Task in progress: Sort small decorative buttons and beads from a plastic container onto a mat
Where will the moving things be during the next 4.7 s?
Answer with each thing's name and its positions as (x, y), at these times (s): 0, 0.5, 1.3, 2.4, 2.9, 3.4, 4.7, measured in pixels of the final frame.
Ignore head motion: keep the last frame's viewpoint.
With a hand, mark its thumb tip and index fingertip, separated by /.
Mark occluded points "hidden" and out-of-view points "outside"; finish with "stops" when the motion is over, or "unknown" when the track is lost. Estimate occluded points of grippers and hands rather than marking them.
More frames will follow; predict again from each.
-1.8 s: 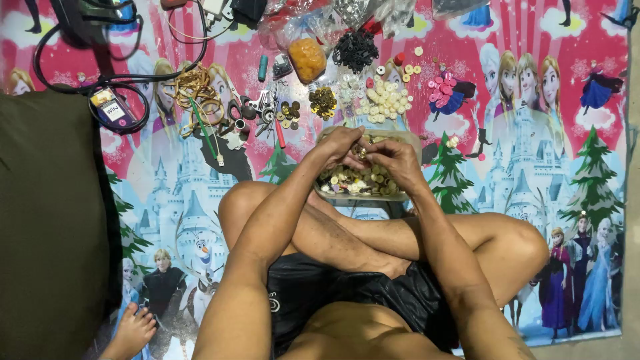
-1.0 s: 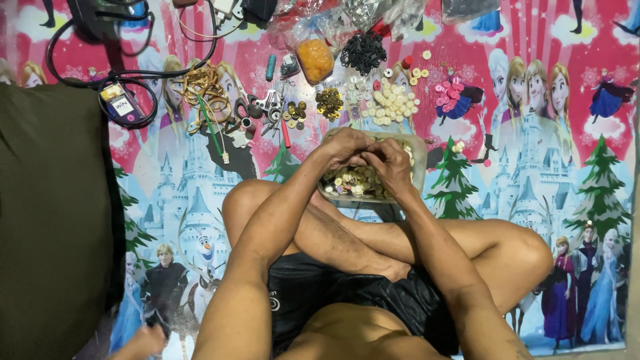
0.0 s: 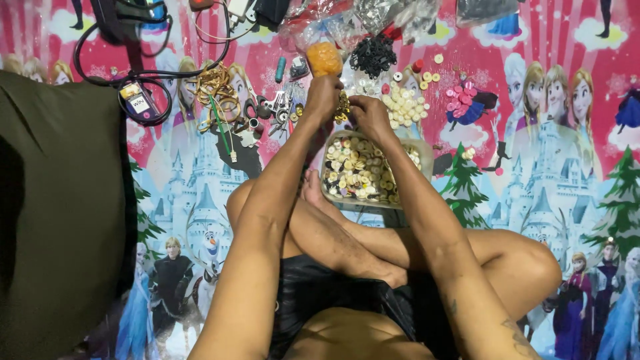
left hand: (340, 93)/(345, 92) (348, 104)/(351, 100) (327, 105)/(328, 108) (326, 107)/(317, 100) (334, 101)/(329, 94) (366, 141)/(369, 144) (372, 164)/(375, 165)
right hand: (349, 110)/(344, 102) (353, 104)/(350, 99) (352, 104)/(349, 97) (360, 100)/(359, 90) (355, 105)/(350, 92) (412, 150)/(407, 141) (400, 172)/(394, 165)

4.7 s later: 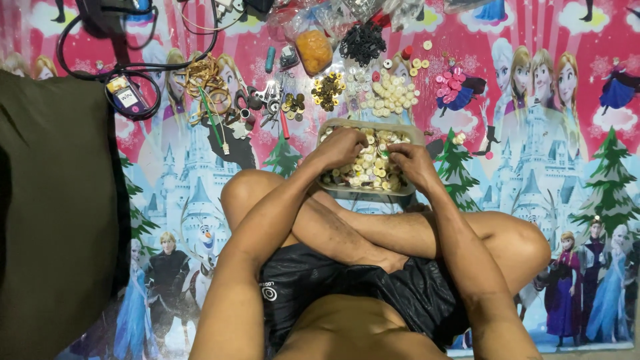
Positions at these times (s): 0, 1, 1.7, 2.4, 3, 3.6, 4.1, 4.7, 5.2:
left hand: (363, 148)/(365, 149) (353, 149)/(357, 149) (350, 158)/(352, 158) (355, 148)/(363, 146) (366, 163)/(374, 162) (375, 167)/(383, 166) (381, 168)/(381, 167) (391, 165)/(390, 163) (379, 162)/(376, 162)
right hand: (390, 156)/(385, 149) (416, 141)/(409, 131) (406, 146)/(400, 138) (369, 174)/(361, 164) (410, 157)/(403, 153) (431, 141)/(422, 133) (418, 145)/(411, 140) (423, 142)/(416, 135) (415, 148)/(410, 144)

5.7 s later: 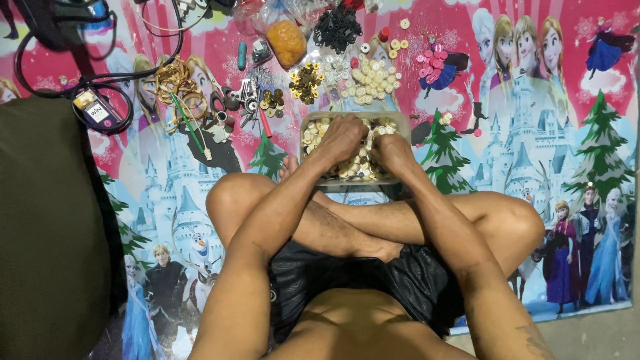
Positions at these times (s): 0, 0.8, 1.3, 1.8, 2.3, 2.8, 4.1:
left hand: (355, 139)/(362, 138) (354, 122)/(361, 131) (354, 127)/(363, 132) (363, 128)/(371, 128) (338, 118)/(346, 114) (284, 89)/(285, 94) (347, 157)/(350, 153)
right hand: (370, 153)/(373, 149) (378, 152)/(375, 148) (366, 158)/(371, 152) (368, 134)/(368, 130) (336, 136)/(338, 133) (312, 82)/(313, 92) (395, 141)/(390, 138)

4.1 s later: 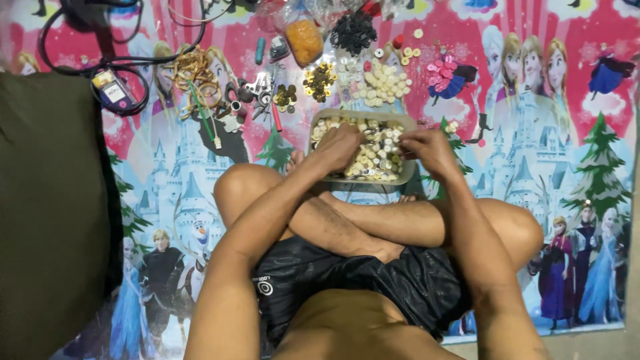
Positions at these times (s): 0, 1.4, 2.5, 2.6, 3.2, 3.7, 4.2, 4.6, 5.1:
left hand: (355, 153)/(358, 151) (376, 145)/(383, 136) (366, 126)/(366, 121) (364, 126)/(367, 120) (372, 137)/(375, 139) (369, 132)/(377, 136) (367, 132)/(371, 129) (352, 136)/(355, 135) (348, 156)/(355, 154)
right hand: (403, 141)/(399, 138) (382, 141)/(382, 138) (391, 155)/(395, 156) (390, 156)/(394, 158) (380, 142)/(382, 135) (373, 145)/(374, 138) (381, 135)/(381, 130) (367, 164)/(353, 156) (382, 152)/(370, 143)

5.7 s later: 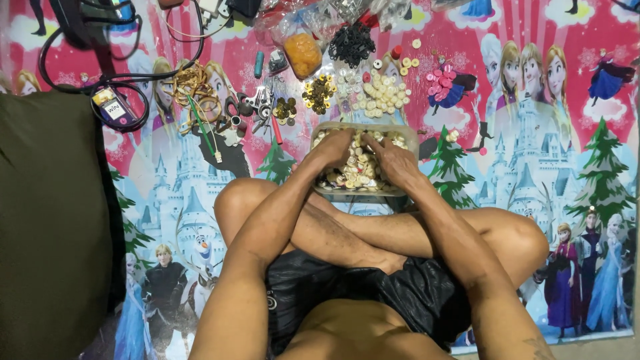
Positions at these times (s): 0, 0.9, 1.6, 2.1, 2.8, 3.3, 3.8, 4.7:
left hand: (345, 160)/(354, 146) (347, 161)/(362, 149) (343, 163)/(364, 144) (344, 161)/(359, 145) (348, 159)/(363, 142) (345, 164)/(363, 144) (345, 161)/(362, 143) (350, 163)/(366, 162)
right hand: (382, 154)/(365, 138) (386, 158)/(376, 142) (374, 183)/(359, 158) (376, 175)/(373, 152) (363, 175)/(357, 155) (370, 178)/(365, 162) (385, 156)/(378, 138) (386, 188)/(378, 191)

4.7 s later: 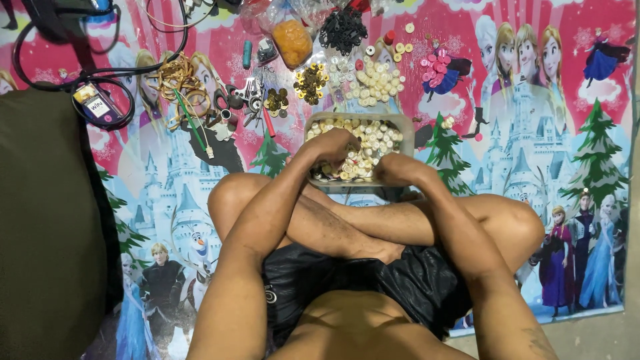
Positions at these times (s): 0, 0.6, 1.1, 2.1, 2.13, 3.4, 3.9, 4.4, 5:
small bunch of gold buttons: hidden hidden hidden hidden hidden (363, 137) (333, 111) (306, 86) hidden
left hand: (344, 155)/(360, 152) (343, 153)/(358, 149) (334, 167)/(355, 158) (343, 152)/(358, 148) (343, 152)/(358, 148) (360, 137)/(372, 134) (359, 134)/(367, 129) (300, 86)/(303, 81) (307, 78)/(303, 66)
right hand: (381, 178)/(374, 181) (377, 177)/(370, 182) (375, 173)/(365, 167) (373, 152)/(374, 149) (373, 151)/(374, 149) (362, 140)/(369, 137) (362, 139)/(360, 134) (367, 136)/(364, 132) (367, 136)/(365, 131)

